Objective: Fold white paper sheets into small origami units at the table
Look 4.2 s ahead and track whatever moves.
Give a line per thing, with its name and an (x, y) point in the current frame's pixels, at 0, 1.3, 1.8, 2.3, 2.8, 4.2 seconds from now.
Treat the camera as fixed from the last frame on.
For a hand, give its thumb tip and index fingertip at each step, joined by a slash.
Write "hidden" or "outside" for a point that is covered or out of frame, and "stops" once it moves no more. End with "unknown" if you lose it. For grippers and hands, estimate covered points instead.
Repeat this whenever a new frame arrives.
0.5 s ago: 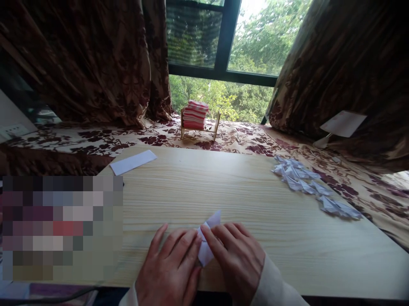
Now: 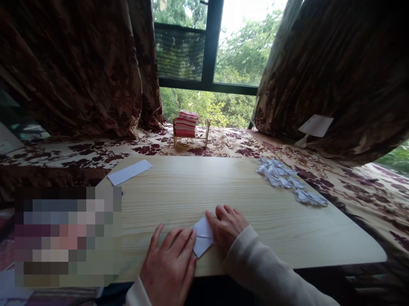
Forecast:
left hand: (194, 254)/(203, 235) (191, 250)/(200, 234) (192, 251)/(198, 234) (189, 256)/(194, 240) (186, 248)/(191, 231) (201, 244)/(209, 236)
right hand: (212, 220)/(205, 213) (207, 223)/(207, 216) (205, 224)/(202, 228) (202, 231)/(195, 229) (202, 235)/(196, 236) (206, 229)/(207, 236)

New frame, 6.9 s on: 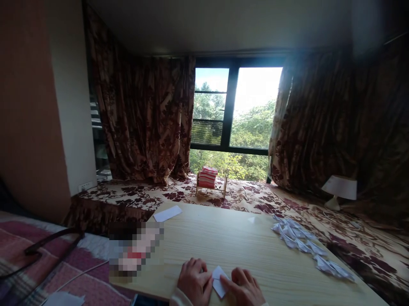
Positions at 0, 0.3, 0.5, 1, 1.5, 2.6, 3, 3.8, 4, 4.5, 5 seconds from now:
white origami paper: (219, 281) (219, 281) (220, 280) (221, 281) (221, 278) (222, 279) (223, 282) (222, 262) (224, 259) (223, 261) (223, 268)
left hand: (209, 277)/(212, 281) (210, 277)/(213, 281) (209, 277)/(212, 280) (210, 275)/(215, 277) (212, 272)/(217, 272) (214, 265)/(213, 268) (217, 266)/(218, 271) (219, 256)/(221, 263) (224, 261)/(225, 265) (223, 260)/(223, 270) (222, 255)/(222, 265)
right hand: (233, 293)/(220, 277) (232, 294)/(220, 277) (232, 292)/(220, 277) (233, 292)/(221, 278) (227, 271)/(230, 276) (227, 274)/(228, 270) (224, 272)/(224, 276) (226, 261)/(225, 271) (228, 260)/(230, 274) (226, 262)/(227, 279) (226, 262)/(225, 278)

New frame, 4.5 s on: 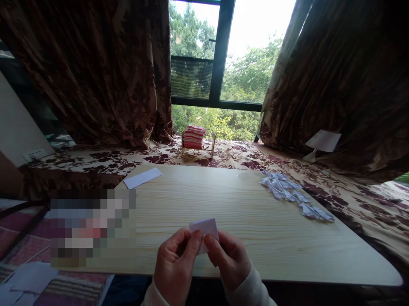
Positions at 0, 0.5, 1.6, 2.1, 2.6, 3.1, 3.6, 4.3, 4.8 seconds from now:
white origami paper: (204, 235) (203, 244) (201, 244) (201, 238) (201, 232) (203, 231) (202, 236) (207, 238) (202, 236)
left hand: (203, 235)/(202, 246) (201, 230)/(201, 239) (196, 230)/(199, 239) (197, 228)/(197, 243) (208, 237)/(213, 237) (197, 229)/(199, 241) (204, 232)/(204, 247) (202, 226)/(204, 214) (191, 214)/(194, 210)
right hand: (207, 236)/(209, 253) (208, 236)/(205, 253) (205, 227)/(203, 236) (210, 231)/(206, 244) (209, 236)/(203, 222) (219, 227)/(216, 211) (214, 234)/(206, 228) (211, 225)/(208, 217) (207, 230)/(206, 214)

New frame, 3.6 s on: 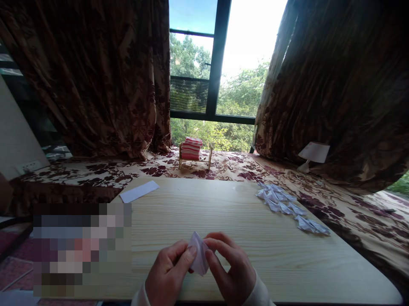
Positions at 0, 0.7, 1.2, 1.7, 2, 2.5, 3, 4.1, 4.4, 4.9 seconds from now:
white origami paper: (198, 254) (203, 256) (198, 254) (196, 256) (198, 257) (195, 263) (197, 254) (195, 273) (196, 276) (200, 281)
left hand: (200, 250)/(200, 266) (198, 243)/(200, 230) (187, 231)/(191, 226) (191, 242)/(185, 218) (192, 246)/(197, 234) (185, 239)/(184, 254) (194, 274)/(199, 258) (187, 271)/(188, 251) (186, 253)/(189, 248) (191, 258)/(197, 254)
right hand: (210, 251)/(201, 246) (207, 242)/(204, 233) (203, 247)/(202, 230) (206, 240)/(205, 258) (207, 240)/(205, 258) (203, 248)/(204, 262) (206, 251)/(203, 253) (209, 260)/(199, 257) stops

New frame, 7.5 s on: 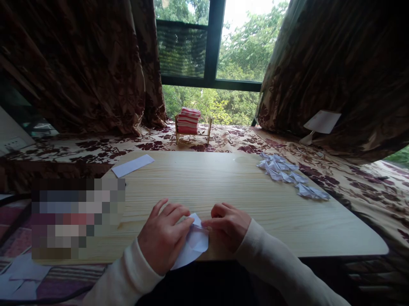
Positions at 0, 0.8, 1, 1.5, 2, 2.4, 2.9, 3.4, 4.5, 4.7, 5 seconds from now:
white origami paper: (194, 241) (198, 241) (200, 242) (203, 238) (194, 230) (194, 235) (191, 238) (188, 238) (192, 237) stops
left hand: (183, 226)/(195, 222) (180, 237)/(189, 233) (182, 234)/(198, 225) (185, 273)/(196, 243) (197, 282)/(200, 250) (193, 279)/(203, 254) (191, 277)/(199, 243) (192, 269)/(196, 239) (193, 265)/(201, 236) (201, 269)/(203, 238) (200, 271)/(203, 238)
right hand: (211, 226)/(199, 226) (213, 222)/(212, 226) (215, 217)/(221, 231) (223, 257)/(209, 248) (209, 263)/(194, 251) (219, 229)/(211, 226) (204, 231)/(202, 234) (199, 236)/(193, 233) (207, 236)/(201, 234) (203, 232)/(197, 233) (204, 235)/(196, 235)

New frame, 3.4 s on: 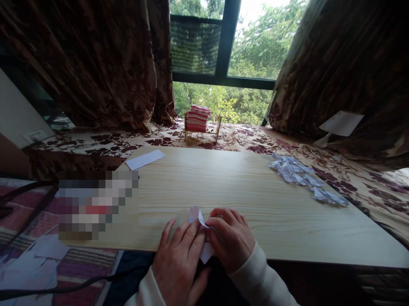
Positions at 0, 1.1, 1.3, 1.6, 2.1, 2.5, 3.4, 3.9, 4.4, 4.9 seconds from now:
left hand: (206, 261)/(210, 233) (207, 257)/(215, 231) (215, 263)/(217, 233) (213, 264)/(217, 233) (206, 262)/(214, 228) (210, 262)/(215, 230) (193, 219)/(192, 217) (200, 222)/(198, 228) (195, 234)/(199, 231) (198, 227)/(200, 232)
right hand: (213, 230)/(206, 227) (221, 231)/(215, 229) (217, 227)/(210, 227) (218, 230)/(209, 229) (227, 240)/(210, 231) (227, 245)/(211, 235) (214, 239)/(213, 235) (216, 239)/(213, 233) (215, 238)/(212, 231) (214, 238)/(209, 225)

